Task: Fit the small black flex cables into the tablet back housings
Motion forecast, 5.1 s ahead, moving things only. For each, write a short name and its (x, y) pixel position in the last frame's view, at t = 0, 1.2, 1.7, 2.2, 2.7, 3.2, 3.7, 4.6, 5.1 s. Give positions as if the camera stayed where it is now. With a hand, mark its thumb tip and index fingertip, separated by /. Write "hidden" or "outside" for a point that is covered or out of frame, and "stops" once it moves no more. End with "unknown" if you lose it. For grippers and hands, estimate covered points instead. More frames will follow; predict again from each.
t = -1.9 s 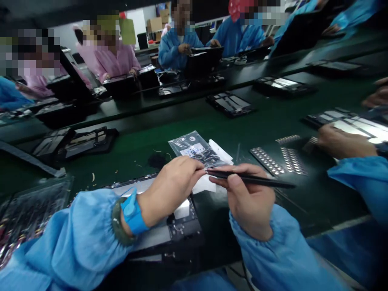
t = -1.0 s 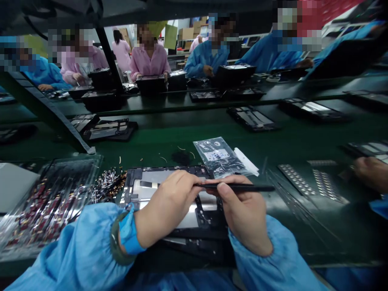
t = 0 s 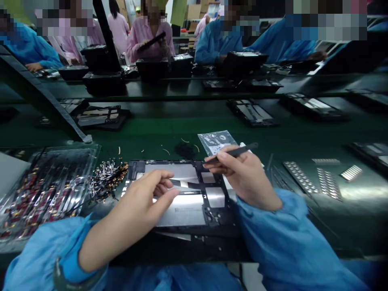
black tweezers: (232, 154) hidden hidden (167, 186) (139, 206) (144, 217) (175, 180) (219, 150) (187, 176)
small black flex cable: hidden hidden hidden (99, 170) (133, 177) (139, 183) (142, 184) (192, 148) (182, 157)
left hand: (176, 189)/(177, 179) (26, 208)/(27, 208) (83, 206)/(90, 202) (99, 186)/(109, 186) (130, 189)/(139, 185) (142, 191)/(150, 190) (149, 191)/(156, 191) unknown

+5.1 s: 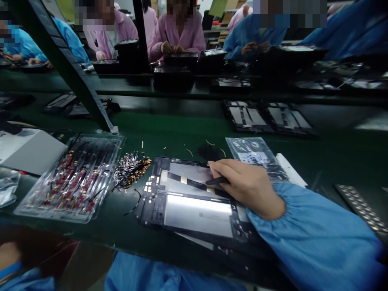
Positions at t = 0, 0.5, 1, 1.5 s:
small black flex cable: (215, 160) (203, 165) (205, 162) (211, 170)
right hand: (215, 170)/(210, 167) (215, 172)/(207, 167) (221, 171)/(210, 166) (238, 176)/(221, 171)

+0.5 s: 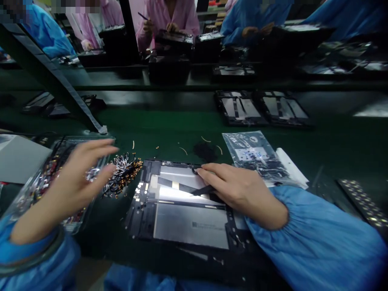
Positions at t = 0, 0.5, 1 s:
small black flex cable: (195, 169) (198, 166) (205, 173)
left hand: (117, 164)/(115, 151) (187, 177)/(195, 170) (180, 174)/(196, 173)
right hand: (209, 177)/(200, 171) (214, 176)/(203, 170) (234, 181)/(215, 175)

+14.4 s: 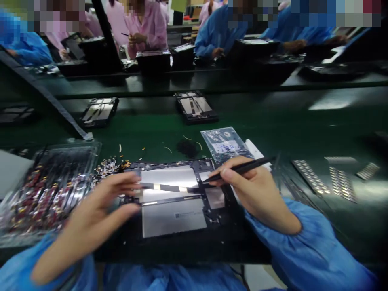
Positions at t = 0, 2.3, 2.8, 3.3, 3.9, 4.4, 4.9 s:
black tweezers: (238, 170) hidden hidden (170, 185) (162, 210) (171, 178) (157, 217)
small black flex cable: hidden hidden hidden (102, 185) (139, 186) (144, 196) (132, 196)

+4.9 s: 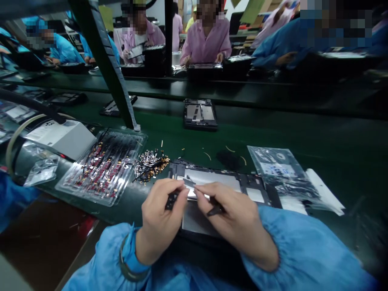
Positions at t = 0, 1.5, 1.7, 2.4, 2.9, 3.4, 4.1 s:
small black flex cable: (189, 184) (217, 170) (218, 169) (222, 175) (223, 175) (225, 175) (228, 171)
left hand: (181, 192)/(184, 185) (173, 177)/(180, 164) (208, 184)/(212, 175) (208, 180)/(216, 178) (202, 176)/(217, 174) stops
right hand: (200, 195)/(194, 194) (233, 180)/(221, 175) (233, 179)/(222, 175) (245, 179)/(230, 177) (247, 180)/(232, 178) (250, 183)/(234, 177) (255, 186)/(238, 178)

